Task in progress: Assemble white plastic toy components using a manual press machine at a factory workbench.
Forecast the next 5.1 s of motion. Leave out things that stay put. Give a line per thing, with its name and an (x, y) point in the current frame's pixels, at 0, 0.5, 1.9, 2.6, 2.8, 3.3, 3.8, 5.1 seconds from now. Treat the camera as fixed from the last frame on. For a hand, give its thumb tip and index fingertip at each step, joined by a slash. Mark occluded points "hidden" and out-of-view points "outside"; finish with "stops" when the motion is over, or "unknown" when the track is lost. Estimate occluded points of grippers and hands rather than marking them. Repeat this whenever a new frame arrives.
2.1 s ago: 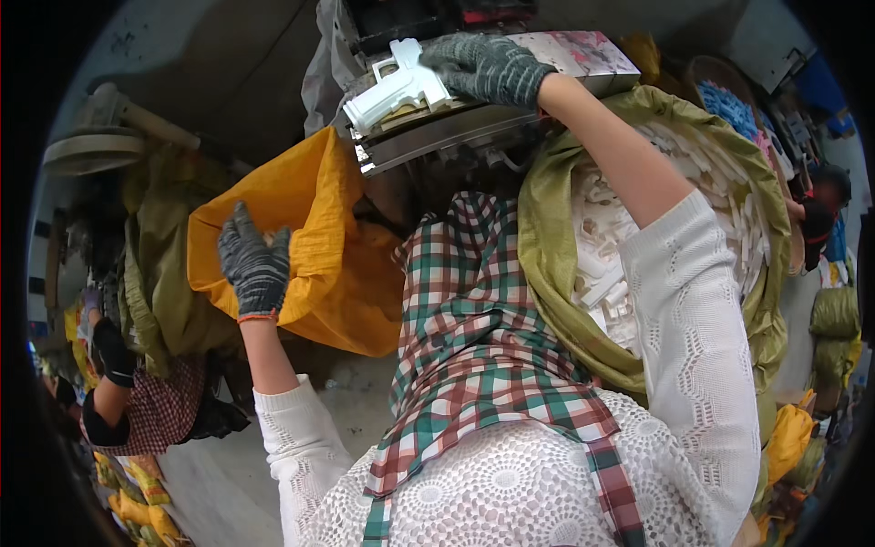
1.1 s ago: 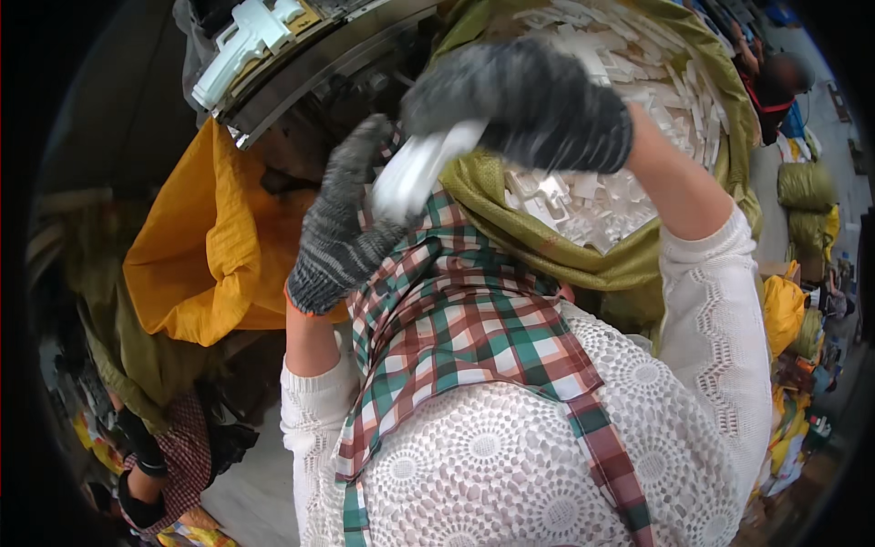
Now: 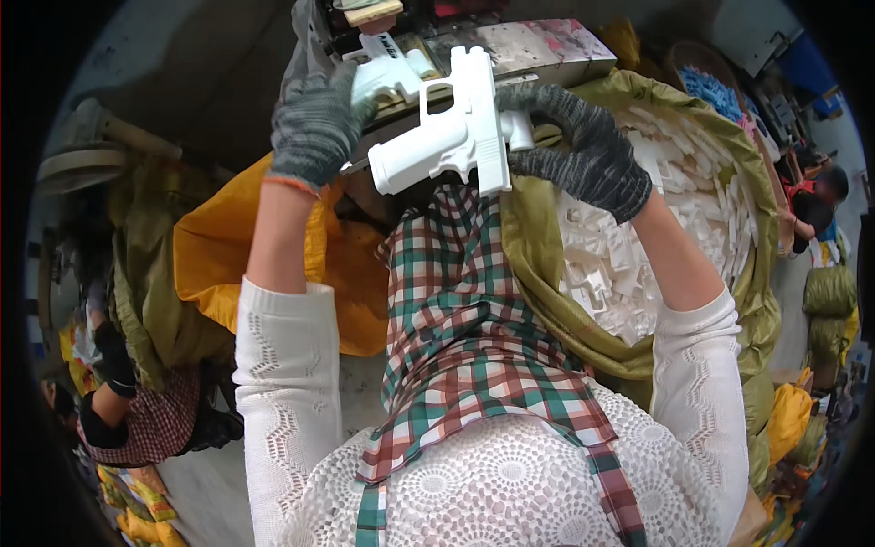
white plastic toy gun: (386, 74) (230, 191) hidden hidden hidden hidden hidden hidden
white plastic toy gun: (454, 131) (378, 81) (380, 86) (380, 86) (384, 73) (254, 212) hidden hidden
white plastic toy gun: hidden hidden (590, 152) (449, 199) (454, 142) (373, 81) hidden (376, 89)
left hand: (356, 105)/(349, 63) (242, 223)/(208, 210) (439, 268)/(442, 235) (376, 137)/(373, 125) (364, 94)/(345, 65) (263, 226)/(222, 201) (480, 320)/(482, 291) (301, 173)/(283, 148)
right hand: (515, 165)/(502, 105) (421, 79)/(402, 47) (596, 194)/(586, 164) (515, 221)/(491, 179) (520, 167)/(501, 112) (422, 73)/(395, 54) (590, 196)/(585, 189) (560, 233)/(560, 227)

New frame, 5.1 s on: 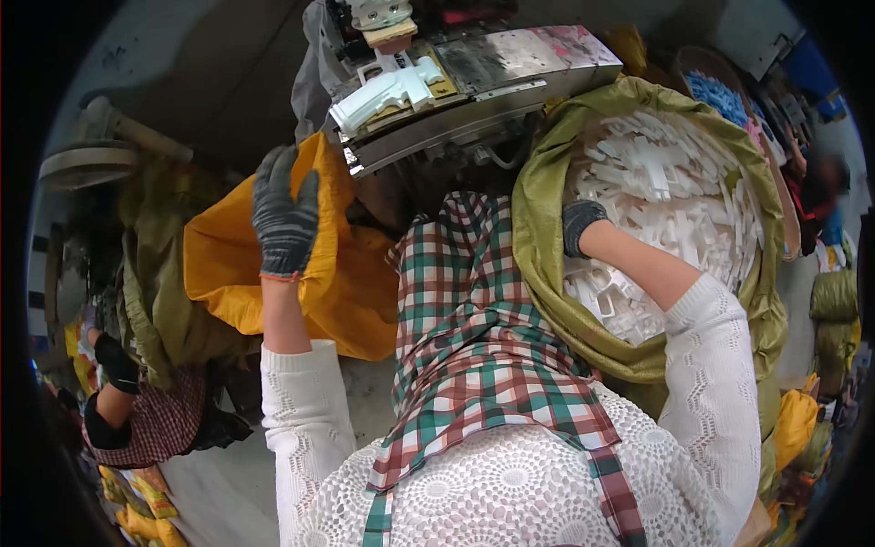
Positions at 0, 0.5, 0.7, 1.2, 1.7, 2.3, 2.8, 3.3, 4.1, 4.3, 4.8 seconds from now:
white plastic toy gun: (387, 93) (385, 78) (369, 90) (237, 221) (246, 216) hidden hidden hidden hidden hidden hidden
white plastic toy gun: hidden (619, 174) (531, 97) (383, 79) (386, 88) (386, 88) (386, 88) (402, 75) hidden hidden hidden
white plastic toy gun: hidden hidden hidden hidden hidden hidden hidden (602, 185) (386, 85) (409, 84) (409, 84)
left hand: (312, 174)/(295, 149) (376, 106)/(359, 68) (351, 136)/(323, 107) (246, 248)/(225, 243) (255, 238)/(233, 236) (304, 236)/(274, 207) (329, 221)/(300, 184) (374, 98)/(355, 64) (257, 265)/(218, 238) (294, 255)/(270, 226) (376, 280)/(372, 240)
right hand: (568, 237)/(568, 231) (638, 209)/(630, 168) (584, 124)/(568, 69) (432, 81)/(418, 66) (463, 61)/(449, 46) (580, 168)/(574, 161) (563, 170)/(548, 155) (628, 189)/(616, 166) (429, 78)/(407, 63) (504, 83)/(496, 67) (646, 195)/(618, 163)

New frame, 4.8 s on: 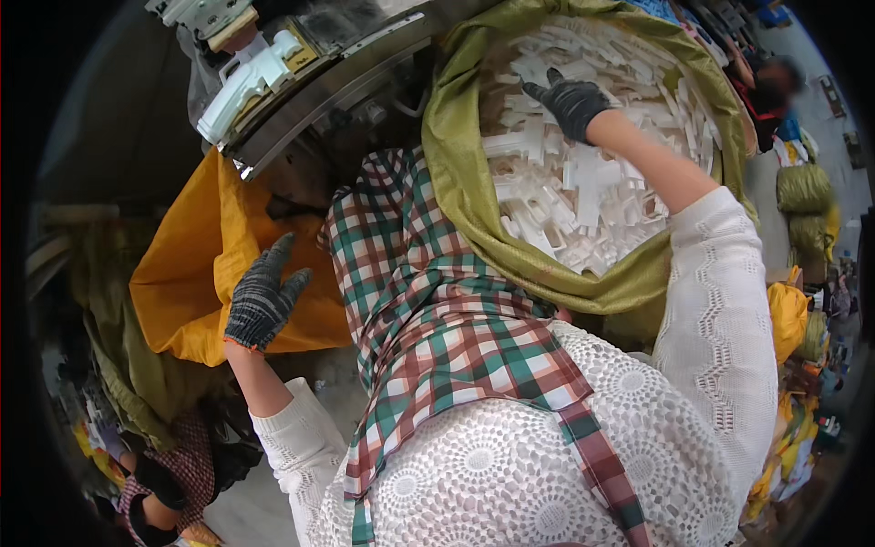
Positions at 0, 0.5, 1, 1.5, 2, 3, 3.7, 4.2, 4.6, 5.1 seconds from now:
white plastic toy gun: (252, 79) (252, 79) (252, 79) (182, 156) hidden hidden hidden hidden hidden hidden
white plastic toy gun: hidden (336, 203) (319, 78) (264, 73) (242, 78) (242, 78) (242, 78) (166, 207) hidden hidden
white plastic toy gun: hidden hidden hidden hidden hidden (325, 173) (327, 142) (257, 83) (245, 78) (245, 78)
left hand: (301, 278)/(286, 238) (367, 243)/(357, 200) (259, 142)/(225, 101) (202, 204)/(160, 193) (227, 266)/(188, 247) (368, 185)/(366, 162) (222, 112)/(196, 97) (191, 230)/(143, 229) (230, 268)/(193, 252) (306, 243)/(288, 213)
right hand: (573, 108)/(534, 81) (407, 160)/(358, 120) (382, 104)/(374, 63) (319, 47)/(289, 32) (433, 37)/(422, 28) (366, 192)/(341, 148) (419, 146)/(378, 91) (315, 69)/(288, 38) (368, 40)/(343, 23) (539, 107)/(524, 101)

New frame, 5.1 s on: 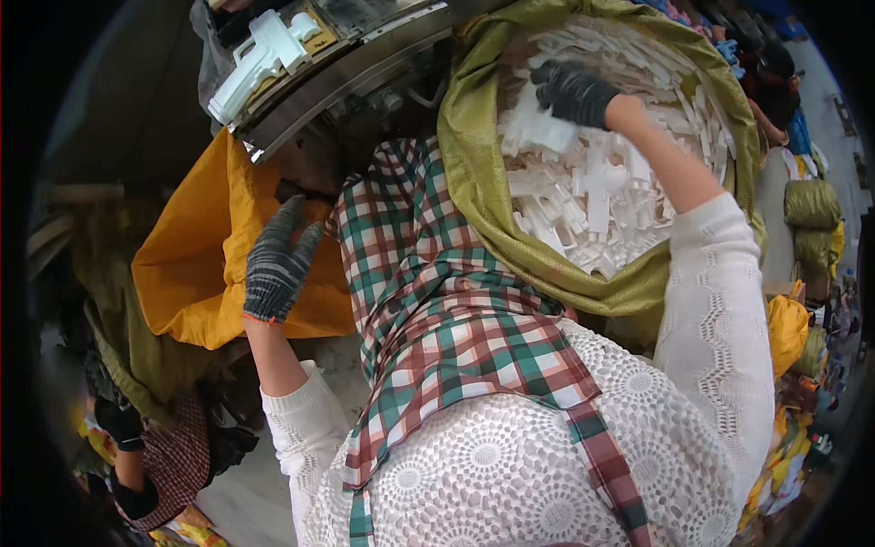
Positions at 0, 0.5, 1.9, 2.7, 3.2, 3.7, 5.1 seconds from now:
white plastic toy gun: (260, 59) (260, 59) (199, 123) hidden hidden hidden hidden
white plastic toy gun: (533, 120) (434, 143) (273, 55) (247, 68) (247, 68) (247, 68) hidden
white plastic toy gun: hidden hidden hidden hidden (494, 90) (396, 165) (253, 60)
left hand: (316, 229)/(299, 198) (387, 169)/(387, 140) (216, 169)/(183, 151) (500, 202)/(490, 170) (457, 146)/(458, 137) (324, 114)/(325, 112) (401, 254)/(388, 231)
right hand: (556, 105)/(541, 98) (444, 75)/(410, 56) (336, 37)/(313, 15) (528, 112)/(511, 105) (528, 135)/(510, 103) (452, 167)/(424, 131) (566, 143)/(562, 123)

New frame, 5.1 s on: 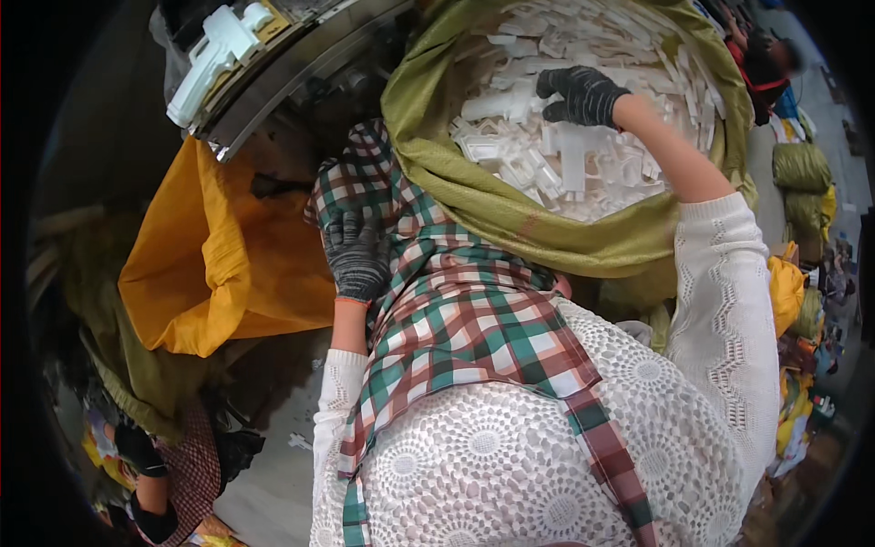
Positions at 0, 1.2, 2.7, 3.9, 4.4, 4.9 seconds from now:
white plastic toy gun: hidden (293, 34) (216, 58) (226, 37) (164, 247) hidden
white plastic toy gun: hidden hidden (438, 130) (312, 18) (222, 62) (213, 65)
left hand: (385, 237)/(370, 215) (217, 124)/(185, 93) (413, 205)/(428, 186) (217, 94)/(191, 51) (176, 263)/(132, 265) (236, 239)/(209, 218)
right hand: (548, 110)/(543, 90) (378, 15)/outside (445, 83)/(435, 58) (378, 18)/outside (254, 28)/(233, 22) (519, 46)/(518, 35)

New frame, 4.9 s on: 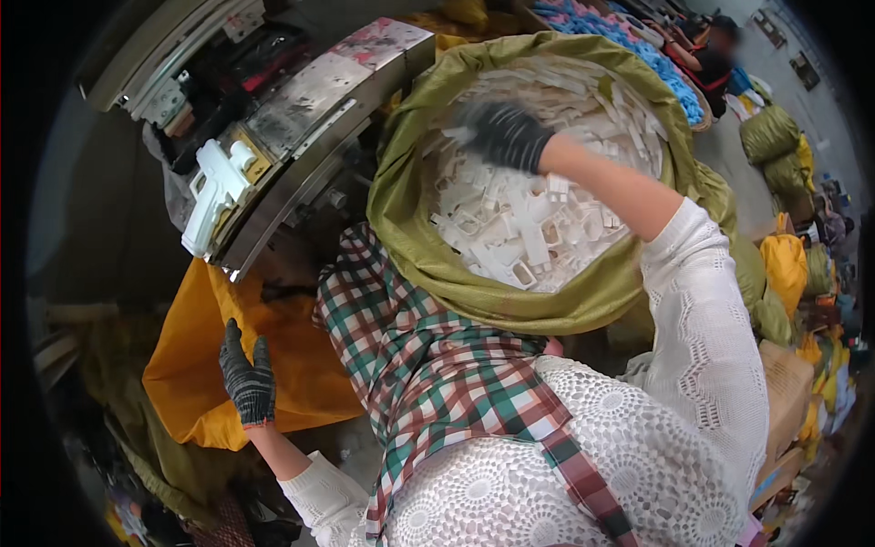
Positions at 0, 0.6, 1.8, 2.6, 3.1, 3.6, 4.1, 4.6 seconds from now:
white plastic toy gun: (216, 189) (216, 189) (227, 172) hidden hidden hidden hidden hidden
white plastic toy gun: hidden (457, 197) (289, 194) (216, 193) (216, 193) (216, 193) (225, 185) (173, 323)
white plastic toy gun: hidden hidden hidden hidden (416, 208) (324, 246) (309, 188) (218, 198)
left hand: (257, 343)/(230, 324) (314, 324)/(288, 290) (219, 216)/(195, 185) (253, 347)/(220, 329) (333, 311)/(304, 277) (314, 296)/(305, 271) (222, 211)/(197, 193) (194, 349)/(156, 346)
right hand: (467, 139)/(465, 128) (503, 184)/(493, 181) (362, 174)/(329, 141) (410, 180)/(381, 172) (444, 229)/(398, 201) (368, 231)/(335, 219) (367, 182)/(333, 140) (260, 170)/(232, 154)

